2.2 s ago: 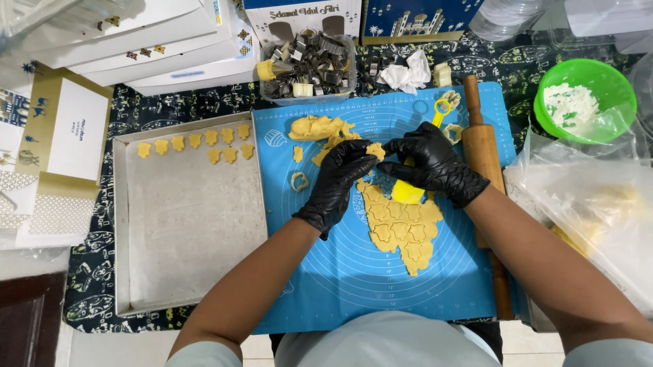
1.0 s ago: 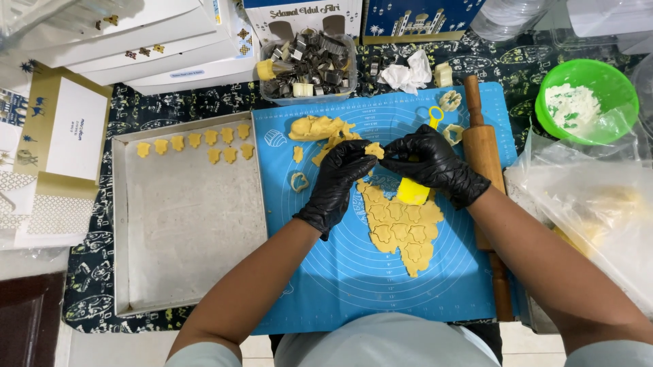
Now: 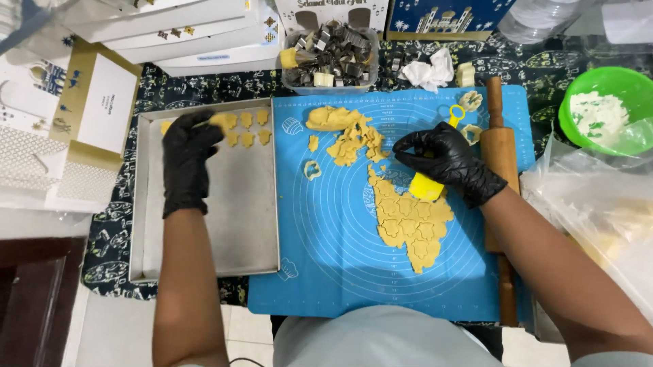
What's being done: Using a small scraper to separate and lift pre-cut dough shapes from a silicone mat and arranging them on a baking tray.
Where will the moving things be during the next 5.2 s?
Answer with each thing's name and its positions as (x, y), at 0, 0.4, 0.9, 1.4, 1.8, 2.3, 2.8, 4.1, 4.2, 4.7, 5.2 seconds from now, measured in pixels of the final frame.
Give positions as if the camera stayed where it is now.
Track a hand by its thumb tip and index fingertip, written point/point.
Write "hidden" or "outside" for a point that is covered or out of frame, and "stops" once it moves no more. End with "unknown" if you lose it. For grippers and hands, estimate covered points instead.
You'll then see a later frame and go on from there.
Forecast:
yellow plastic scraper: (428, 185) (427, 184) (429, 184) (430, 183) (430, 183) (427, 176) (427, 165) (411, 163) (410, 164) (402, 173) (401, 170)
flower-shaped dough cutout: (220, 121) (212, 142) (215, 140) stops
left hand: (224, 129)/(209, 110) (216, 145)/(205, 131) (210, 138)/(210, 128) (210, 135)/(210, 127) (216, 133)/(210, 128) (215, 117)/(200, 112) (412, 170)/(410, 165) (377, 142)/(378, 126) stops
right hand: (394, 158)/(396, 145) (394, 159)/(396, 146) (397, 159)/(396, 146) (398, 156)/(397, 144) (399, 158)/(399, 145) (405, 147)/(405, 135) (419, 129)/(419, 125) (404, 159)/(419, 146) (403, 158)/(415, 146) (391, 171)/(402, 159) (393, 163)/(405, 155)

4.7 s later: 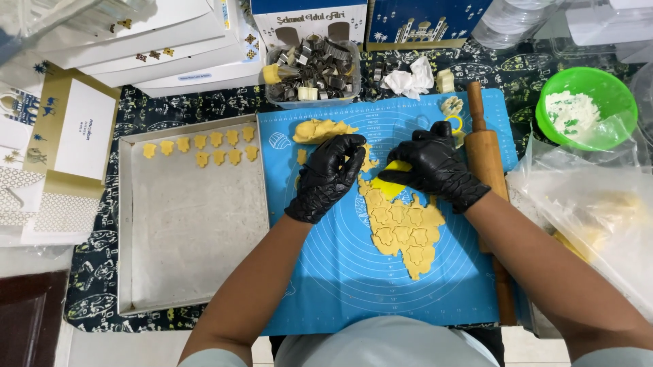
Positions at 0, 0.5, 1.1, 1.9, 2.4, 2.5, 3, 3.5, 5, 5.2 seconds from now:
yellow plastic scraper: (392, 179) (391, 176) (398, 151) (395, 145) (394, 145) (395, 143) stops
flower-shaped dough cutout: (375, 198) (373, 189) (380, 158) (379, 155) (376, 156) (374, 153) (248, 127) (183, 159) stops
left hand: (364, 152)/(366, 134) (365, 151)/(366, 135) (367, 153)/(371, 141) (368, 157)/(370, 143) (377, 161)/(369, 139) (375, 161)/(368, 138) (231, 125)/(244, 116) (190, 164)/(177, 155) (174, 157)/(175, 160) (175, 156)/(175, 159)
right hand: (381, 179)/(390, 165) (382, 170)/(393, 162) (397, 138)/(406, 135) (398, 137)/(408, 126) (399, 135)/(410, 127) (402, 133)/(413, 125) stops

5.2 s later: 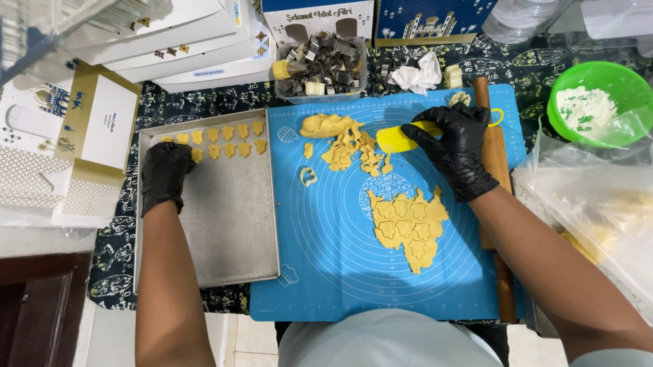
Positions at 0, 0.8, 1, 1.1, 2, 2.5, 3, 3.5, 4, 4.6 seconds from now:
yellow plastic scraper: (399, 138) (395, 151) (398, 157) (407, 160) (424, 181) (423, 185) (425, 187) (427, 188) (427, 193) (430, 195)
left hand: (187, 148)/(188, 151) (218, 120)/(213, 107) (322, 127)/(327, 113) (358, 137)/(366, 127) (349, 138)/(356, 128) stops
right hand: (404, 124)/(416, 121) (400, 135)/(411, 131) (399, 140)/(413, 138) (404, 140)/(420, 137) (401, 163)/(428, 158) (403, 160)/(413, 153) (405, 166)/(411, 153) (405, 168)/(408, 151) (404, 173)/(402, 152) (407, 174)/(402, 149)

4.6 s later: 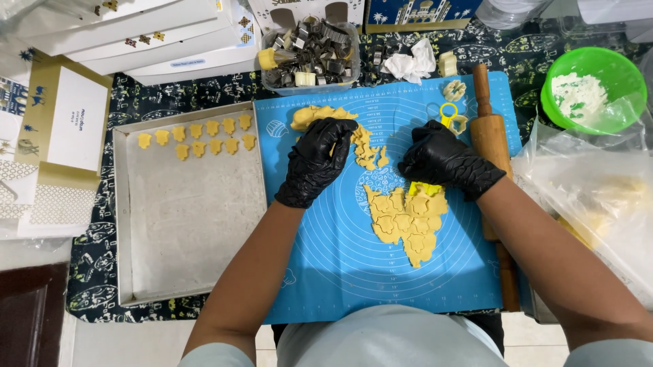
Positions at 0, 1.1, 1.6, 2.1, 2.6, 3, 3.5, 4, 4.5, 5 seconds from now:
yellow plastic scraper: (426, 188) (408, 147) (406, 142) (403, 135) (409, 129) (408, 140) (403, 171) stops
flower-shaped dough cutout: (419, 205) (388, 157) (384, 155) (382, 156) (373, 150) (369, 145) (378, 138) (377, 139) (383, 142) (382, 149)
left hand: (349, 135)/(358, 123) (370, 146)/(380, 128) (370, 147)/(376, 131) (377, 155)/(373, 132) (372, 145)/(365, 121) (364, 141)/(364, 119) (370, 147)/(368, 115) (373, 154)/(374, 119) (363, 143)/(372, 122) (377, 151)/(373, 119)
right hand: (403, 167)/(397, 141) (414, 136)/(408, 124) (408, 132)/(412, 123) (415, 115)/(422, 97) (423, 109)/(428, 101) (421, 109)/(424, 100) (390, 147)/(391, 127) (395, 143)/(394, 132) stops

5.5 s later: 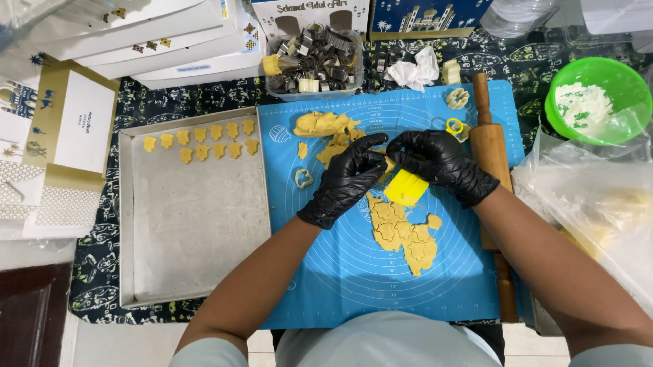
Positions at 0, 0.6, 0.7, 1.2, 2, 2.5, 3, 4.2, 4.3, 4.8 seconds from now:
yellow plastic scraper: (408, 186) (410, 174) (410, 174) (412, 170) (411, 171) (412, 171) (412, 171) (416, 172) (418, 173) (413, 181)
flower-shaped dough cutout: (386, 162) (385, 157) (366, 139) (164, 150) (167, 157) stops
left hand: (386, 165)/(385, 134) (378, 156)/(380, 128) (360, 137)/(362, 115) (165, 152)/(156, 139) (159, 151)/(161, 152) (148, 147)/(152, 155) (157, 147)/(160, 147) (350, 133)/(358, 114) (345, 138)/(351, 119) (347, 134)/(351, 118)
right hand: (391, 160)/(390, 146) (408, 139)/(401, 127) (409, 139)/(399, 125) (406, 137)/(400, 127) (406, 141)/(404, 131) (404, 142)/(403, 130) (404, 141)/(402, 131) (401, 146)/(403, 136) (401, 147)/(402, 136) (398, 159)/(395, 142)

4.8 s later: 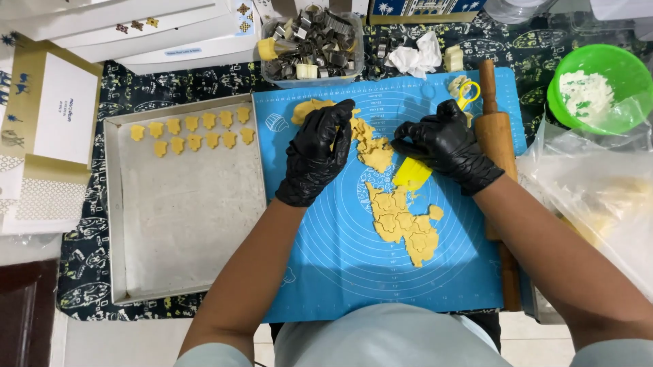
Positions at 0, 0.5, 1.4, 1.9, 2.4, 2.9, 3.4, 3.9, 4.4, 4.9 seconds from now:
yellow plastic scraper: (413, 172) (411, 180) (414, 178) (415, 153) (416, 148) (416, 147) (413, 150) (415, 147) (417, 182) (416, 185)
flower-shaped dough cutout: (399, 200) (399, 199) (402, 189) (399, 160) (398, 154) (396, 155) (392, 159) (389, 160) (384, 152) (383, 148)
left hand: (348, 124)/(353, 107) (351, 126)/(355, 109) (364, 139)/(368, 117) (378, 151)/(391, 133) (373, 152)/(389, 137) (382, 155)/(386, 136) (391, 164)/(387, 136) (389, 162)/(393, 144) (382, 155)/(383, 139) (378, 151)/(380, 138)
right hand: (398, 150)/(396, 133) (401, 150)/(396, 142) (394, 154)/(394, 137) (416, 118)/(416, 106) (418, 110)/(425, 101) (419, 113)/(428, 102) (413, 109)/(425, 105) (420, 105)/(427, 99) (395, 144)/(396, 136) (392, 149)/(393, 137)

